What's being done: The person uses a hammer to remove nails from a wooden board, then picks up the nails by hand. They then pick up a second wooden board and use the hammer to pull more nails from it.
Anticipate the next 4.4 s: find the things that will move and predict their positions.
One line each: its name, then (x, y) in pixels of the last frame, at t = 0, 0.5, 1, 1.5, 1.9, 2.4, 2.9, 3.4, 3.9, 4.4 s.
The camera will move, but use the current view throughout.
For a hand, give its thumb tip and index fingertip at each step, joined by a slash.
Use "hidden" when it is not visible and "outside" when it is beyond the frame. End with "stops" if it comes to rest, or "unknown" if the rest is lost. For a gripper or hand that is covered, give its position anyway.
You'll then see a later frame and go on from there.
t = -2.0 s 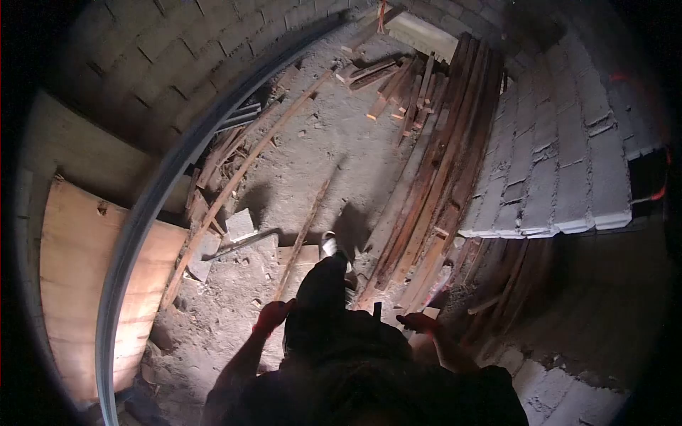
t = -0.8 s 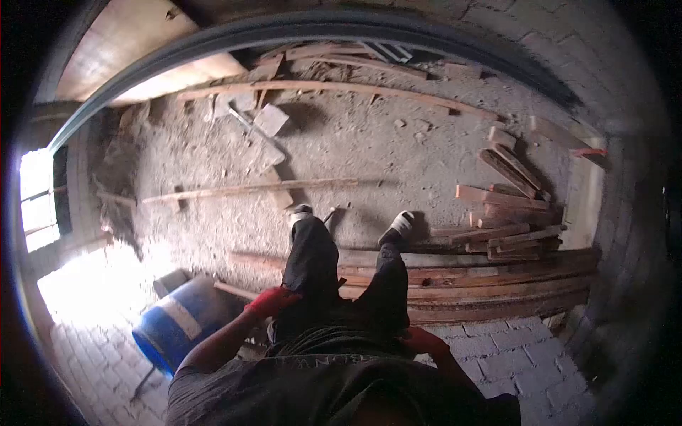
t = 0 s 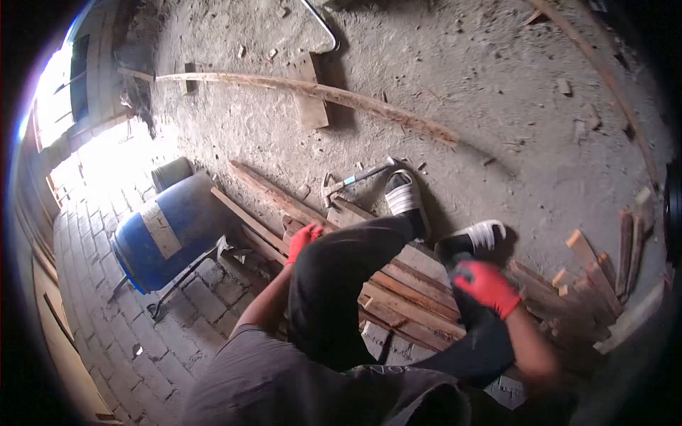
claw hammer with blue and black handle: (357, 178) (356, 178) (431, 207) (499, 239) (496, 248) (453, 243) (455, 209) stops
long narrow weathered wooden board: (293, 86) (293, 86) (293, 86) (293, 86) (293, 86) (293, 86) (293, 86) (280, 93) (288, 106) (283, 117)
right hand: (454, 279)/(457, 275) (371, 171)/(366, 161) (452, 218)/(460, 209) (511, 250)/(525, 235) (505, 259)/(519, 252) (474, 258)/(481, 245) (465, 183)/(480, 166) (437, 158)/(442, 135) (469, 174)/(479, 153) (446, 188)/(460, 175)

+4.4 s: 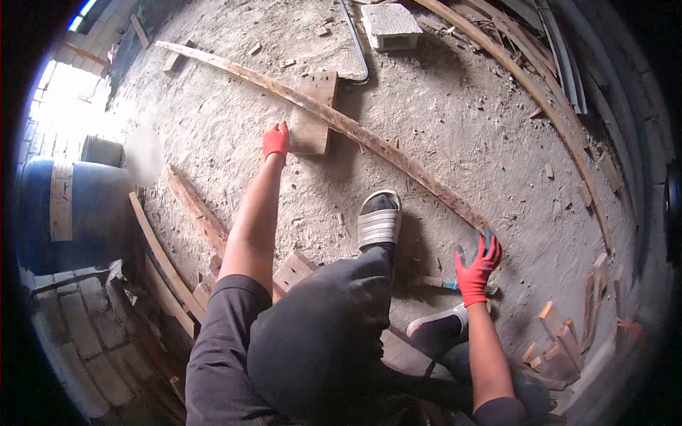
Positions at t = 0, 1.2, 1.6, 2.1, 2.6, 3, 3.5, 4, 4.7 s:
claw hammer with blue and black handle: (449, 284) (449, 284) (449, 284) (449, 284) (449, 284) (449, 284) (449, 284) (449, 284) (474, 298)
long narrow weathered wooden board: (304, 101) (342, 90) (342, 90) (342, 90) (342, 90) (352, 97) (347, 118) (355, 128) (361, 138)
short wide wooden block: (312, 115) (351, 120) (353, 119) (369, 132) (395, 171) (396, 172) (413, 183) stops
left hand: (283, 120)/(278, 125) (316, 124)/(320, 128) (318, 148)/(324, 152) (306, 159)/(311, 161) (317, 167)/(321, 170) (338, 149)/(338, 152) (367, 158)/(367, 149) (336, 187)/(348, 197) (408, 227)/(404, 219)
right hand: (458, 250)/(482, 232) (379, 169)/(406, 140) (365, 149)/(401, 117) (390, 169)/(420, 130) (452, 203)/(469, 186) (479, 183)/(488, 161) (479, 226)/(490, 200) (492, 246)/(504, 221) (441, 292)/(453, 276)

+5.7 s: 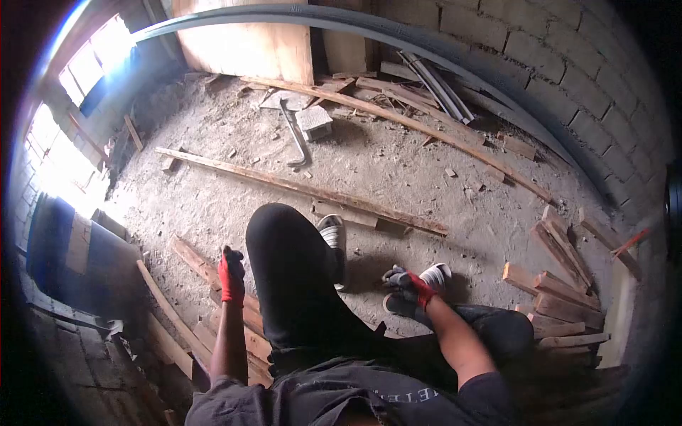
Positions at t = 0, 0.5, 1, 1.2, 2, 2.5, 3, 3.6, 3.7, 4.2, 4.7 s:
claw hammer with blue and black handle: (399, 279) (391, 278) (415, 229) (417, 212) (377, 237) (381, 268) (381, 248) stops
left hand: (225, 244)/(238, 253) (295, 172)/(304, 182) (379, 174)/(371, 179) (378, 175)/(371, 179) (348, 175)/(342, 181) (349, 177)/(344, 182) (347, 184)/(341, 189) (344, 183)/(338, 188) (348, 183)/(342, 188) stops
right hand: (393, 267)/(387, 273) (390, 293)/(387, 280) (414, 229)/(412, 232) (409, 215)/(411, 213) (384, 244)/(386, 235) (391, 270)/(383, 263) (392, 207)/(397, 190) (389, 217)/(395, 200) (390, 218)/(395, 201) (390, 278)/(387, 262) (394, 274)/(386, 259)

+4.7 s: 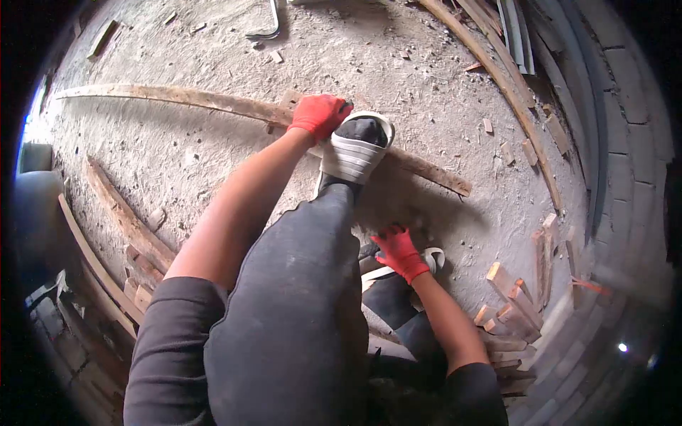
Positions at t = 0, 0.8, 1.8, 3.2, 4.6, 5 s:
claw hammer with blue and black handle: (375, 245) (382, 104) (447, 150) (481, 234) (498, 167) (503, 185)
long narrow weathered wooden board: (243, 106) (236, 105) (261, 110) (277, 114) (295, 116) (273, 112)
left hand: (353, 106)/(337, 109) (352, 106)/(337, 109) (353, 108)/(340, 109) (425, 181)/(427, 184) (432, 172)/(416, 170) (426, 177)/(411, 172)
right hand: (379, 256)/(373, 233) (394, 109)/(389, 125) (388, 144)/(400, 124) (566, 303)/(558, 291) (476, 119)/(476, 121) (517, 160)/(514, 157)

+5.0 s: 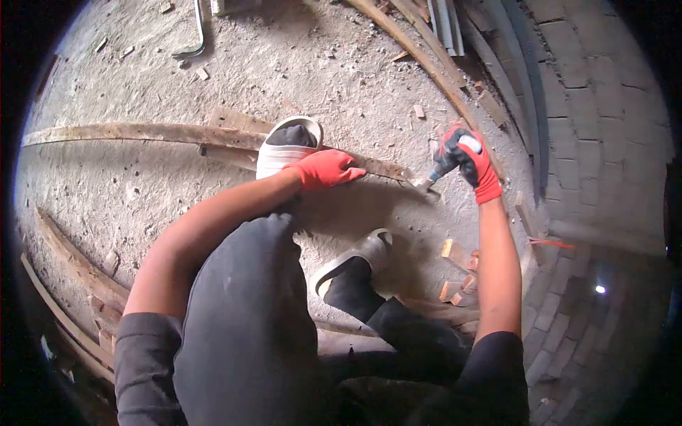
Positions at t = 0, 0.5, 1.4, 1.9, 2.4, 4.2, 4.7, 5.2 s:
claw hammer with blue and black handle: (439, 170) (465, 188) (413, 143) (469, 195) (440, 163) (466, 200) (471, 199) (477, 197)
long narrow weathered wooden board: (202, 134) (283, 150) (250, 142) (246, 143) (253, 146) (264, 150) (241, 140) (248, 143)
left hand: (362, 173)/(347, 171) (383, 145)/(357, 149) (376, 146)/(365, 142) (376, 136)/(362, 135) (377, 139)/(361, 136) (377, 141)/(360, 138) (364, 138)/(347, 137) (370, 138)/(354, 137)
right hand: (451, 143)/(448, 140) (467, 165)/(461, 158) (401, 132)/(401, 130) (475, 178)/(474, 157) (435, 133)/(427, 133) (484, 150)/(471, 145) (406, 108)/(400, 111) (511, 171)/(494, 158)

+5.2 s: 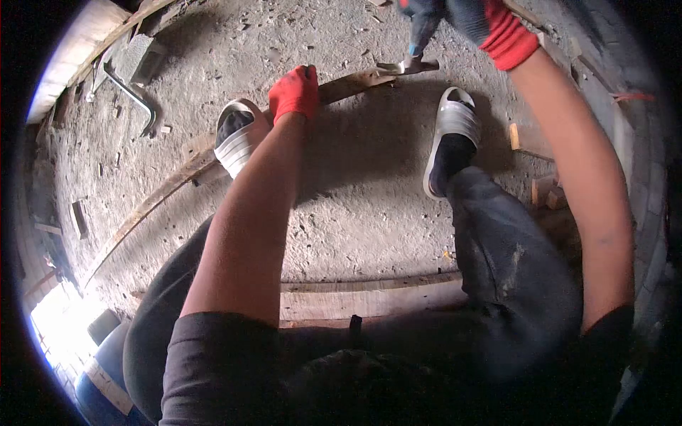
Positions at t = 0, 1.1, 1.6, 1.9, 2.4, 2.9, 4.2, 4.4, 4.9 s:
claw hammer with blue and black handle: (418, 45) (373, 48) (373, 66) (374, 62) (377, 53) (365, 43) (380, 126) (381, 123) (352, 37)
right hand: outside outside (241, 27)/(266, 25) (210, 71)/(244, 64) outside outside/(291, 7) (330, 226)/(332, 216) (335, 223)/(337, 212) (312, 2)/(304, 1)

